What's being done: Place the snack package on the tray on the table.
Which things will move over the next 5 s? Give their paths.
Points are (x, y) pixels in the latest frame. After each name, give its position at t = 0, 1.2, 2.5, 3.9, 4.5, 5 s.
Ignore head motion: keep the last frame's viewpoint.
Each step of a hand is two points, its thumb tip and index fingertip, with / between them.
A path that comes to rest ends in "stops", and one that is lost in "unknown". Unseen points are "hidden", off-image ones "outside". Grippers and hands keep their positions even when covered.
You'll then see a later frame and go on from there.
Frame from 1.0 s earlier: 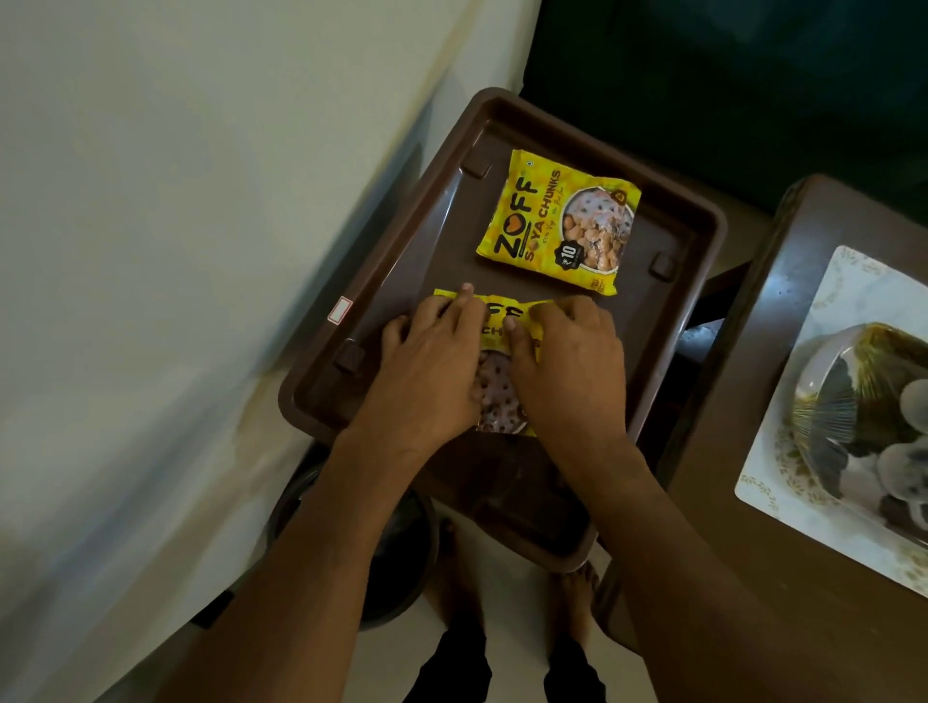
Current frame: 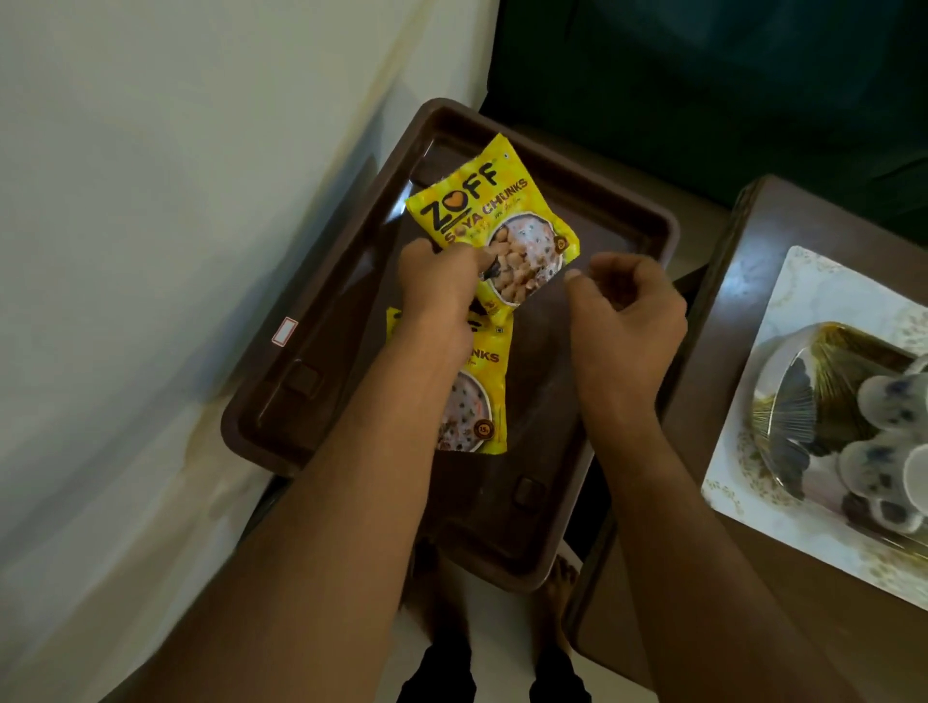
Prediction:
yellow Zoff soya chunks packet: (494, 228) (552, 325) (870, 456) outside outside outside
yellow Zoff soya chunks packet: (458, 381) (446, 380) (689, 418) (847, 409) (807, 402) (830, 405)
left hand: (493, 264)/(476, 249) (445, 361)/(381, 339) (726, 405)/(678, 375) (868, 367)/(844, 366) (845, 368)/(775, 329) (859, 408)/(842, 334)
right hand: (576, 274)/(591, 259) (543, 343)/(564, 308) (897, 425)/(876, 415) outside outside outside

